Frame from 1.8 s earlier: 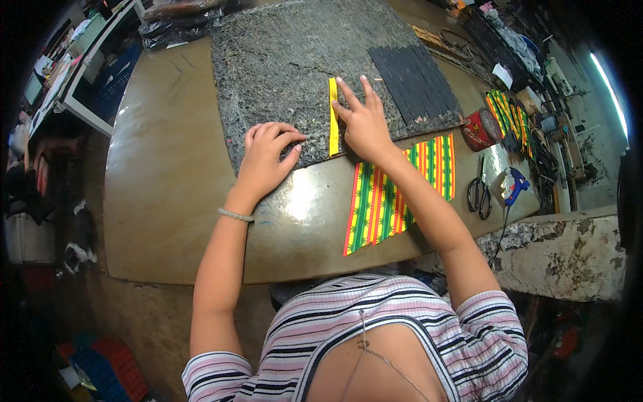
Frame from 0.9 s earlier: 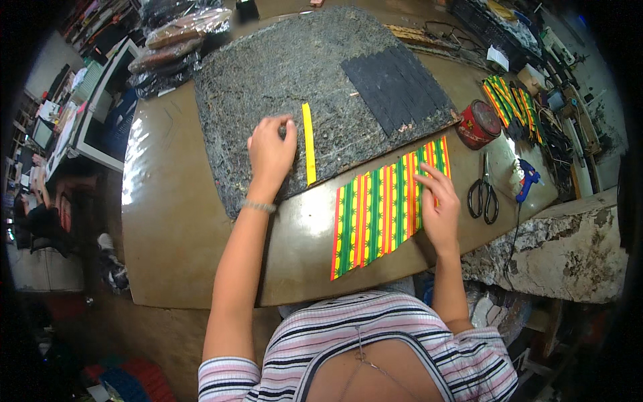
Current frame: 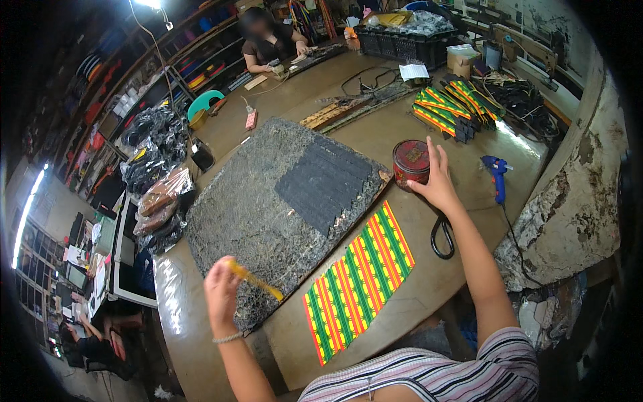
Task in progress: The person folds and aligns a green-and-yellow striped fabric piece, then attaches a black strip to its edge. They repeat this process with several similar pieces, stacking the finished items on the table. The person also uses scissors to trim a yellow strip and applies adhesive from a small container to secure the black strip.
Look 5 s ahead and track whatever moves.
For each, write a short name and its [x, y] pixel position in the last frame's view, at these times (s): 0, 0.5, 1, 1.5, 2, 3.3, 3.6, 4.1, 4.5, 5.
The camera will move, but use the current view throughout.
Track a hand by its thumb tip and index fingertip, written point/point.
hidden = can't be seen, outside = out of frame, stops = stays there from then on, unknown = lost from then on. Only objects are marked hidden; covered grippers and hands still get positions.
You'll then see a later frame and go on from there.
yellow fabric strip: [256, 281] [226, 379] [283, 333] [292, 339] [291, 337] [316, 346] stops
green, yellow and red striped fabric piece: [357, 281] [357, 281] [357, 281] [367, 289] [361, 294] [349, 295] stops
round red tin: [413, 165] [385, 109] stops
large grey work board with black strips: [276, 213] [274, 218] [283, 280] stops
left hand: [223, 267]/[228, 259] [196, 340]/[200, 336] [281, 305]/[279, 303] [290, 310]/[290, 307] [285, 325]/[281, 318] [306, 331]/[294, 316] stops
right hand: [412, 185]/[432, 138] [379, 180]/[376, 164] [356, 275]/[353, 269] [325, 298]/[314, 291] [327, 328]/[307, 298] [349, 333]/[314, 334] [342, 345]/[315, 339] [342, 344]/[316, 340] stops

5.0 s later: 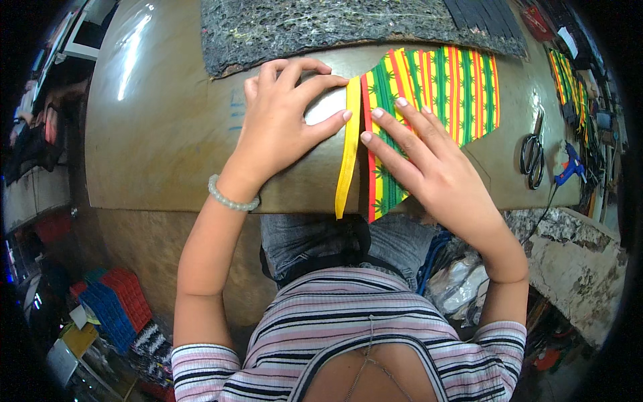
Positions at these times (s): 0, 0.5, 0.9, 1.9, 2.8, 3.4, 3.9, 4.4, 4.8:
green, yellow and red striped fabric piece: [427, 113] [425, 110] [422, 113] [424, 113] [418, 117] [418, 117] [415, 115] stops
right hand: [402, 172]/[369, 138] [400, 172]/[368, 136] [396, 177]/[362, 145] [400, 171]/[358, 138] [396, 177]/[363, 140] [401, 178]/[366, 140] [400, 174]/[359, 136] stops

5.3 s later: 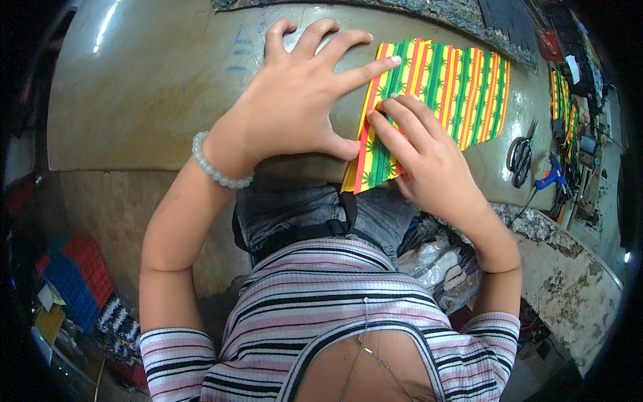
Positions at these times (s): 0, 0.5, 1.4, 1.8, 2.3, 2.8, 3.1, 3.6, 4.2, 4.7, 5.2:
yellow fabric strip: [363, 119] [361, 118] [358, 116] [359, 114] [360, 109] [360, 110] [359, 109] [360, 99] stops
left hand: [351, 142]/[393, 66] [342, 153]/[383, 75] [334, 163]/[383, 90] unknown
right hand: [400, 162]/[373, 115] [390, 166]/[380, 133] [393, 165]/[371, 126] [381, 179]/[368, 143] [382, 179]/[358, 142] [374, 192]/[362, 158] [373, 188]/[363, 154] [369, 166]/[357, 148] [368, 164]/[363, 142] [368, 170]/[360, 143] [367, 178]/[356, 144]

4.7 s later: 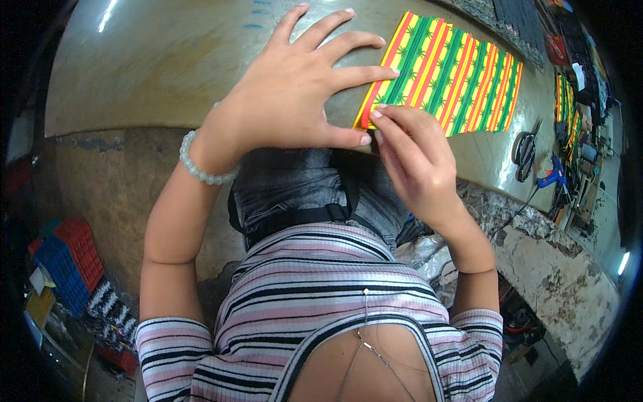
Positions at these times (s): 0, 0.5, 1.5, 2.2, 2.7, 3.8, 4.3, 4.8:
yellow fabric strip: [381, 68] [379, 70] [379, 77] [380, 73] [379, 70] [386, 73] [530, 93] [456, 219]
green, yellow and red striped fabric piece: [446, 78] [446, 78] [447, 83] [454, 81] [463, 87] [449, 86] [546, 114] [497, 147]
left hand: [359, 130]/[397, 73] [358, 132]/[396, 73] [339, 128]/[384, 87] [343, 135]/[383, 82] [340, 134]/[375, 64] [406, 47]/[392, 15] [506, 56]/[490, 41] [458, 58]/[477, 62]
right hand: [382, 145]/[377, 115] [380, 154]/[372, 117] [381, 156]/[371, 129] [375, 163]/[370, 131] [403, 33]/[403, 30] [563, 123]/[557, 120] [568, 147]/[566, 138] [429, 218]/[448, 192]

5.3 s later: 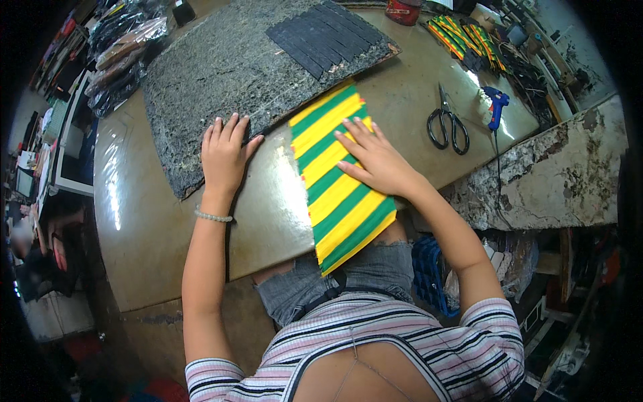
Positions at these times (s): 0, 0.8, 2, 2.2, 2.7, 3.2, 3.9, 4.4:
yellow fabric strip: [360, 246] [355, 229] stops
green, yellow and red striped fabric piece: [341, 176] [321, 175] stops
large grey work board with black strips: [251, 78] [257, 70] [262, 63] [263, 64] [302, 80] stops
wooden drawer: hidden hidden hidden hidden hidden [427, 214] [440, 223] [440, 226]
light blue cartoon notebook: hidden hidden hidden hidden hidden [459, 208] [449, 203] [459, 194]
left hand: [258, 138]/[243, 117] [250, 150]/[244, 126] [247, 152]/[242, 128] [246, 150]/[240, 124] [338, 191]/[347, 173] [412, 245]/[425, 236] [403, 267]/[417, 255] [400, 232]/[411, 220]
right hand: [340, 166]/[340, 132] [350, 80]/[334, 69] [379, 62]/[371, 39] [478, 111]/[487, 99] [414, 193]/[393, 184] [430, 246]/[416, 235] [417, 232]/[418, 222] [449, 206]/[448, 201]

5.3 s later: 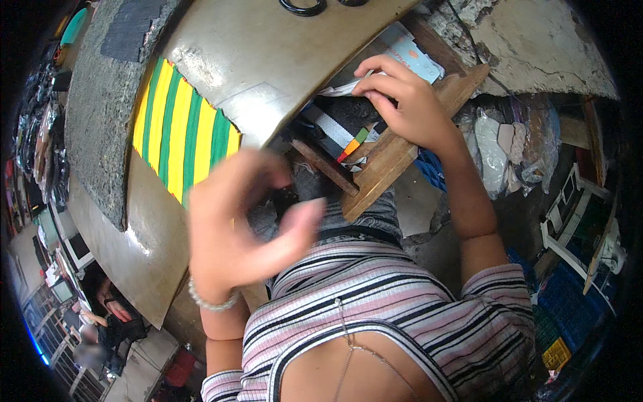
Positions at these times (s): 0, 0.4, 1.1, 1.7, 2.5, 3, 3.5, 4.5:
light blue cartoon notebook: [387, 65] [390, 65] [389, 78] [408, 72] [424, 68] [428, 69] [457, 61] [392, 94]
coiled blue strap: hidden hidden [317, 122] [317, 122] [300, 136] [302, 139] [309, 133] [309, 133]
left hand: [303, 196]/[282, 180] [341, 158]/[330, 160] [368, 203]/[362, 187] [292, 181]/[309, 146] [325, 156]/[312, 147] [326, 165]/[316, 146] [370, 150]/[366, 114] outside
right hand: [371, 94]/[363, 91] [374, 93]/[365, 88] [418, 106]/[410, 98] [450, 90]/[446, 82] [466, 87]/[469, 77] [467, 90]/[469, 79] [491, 77]/[496, 66] [388, 150]/[379, 137]

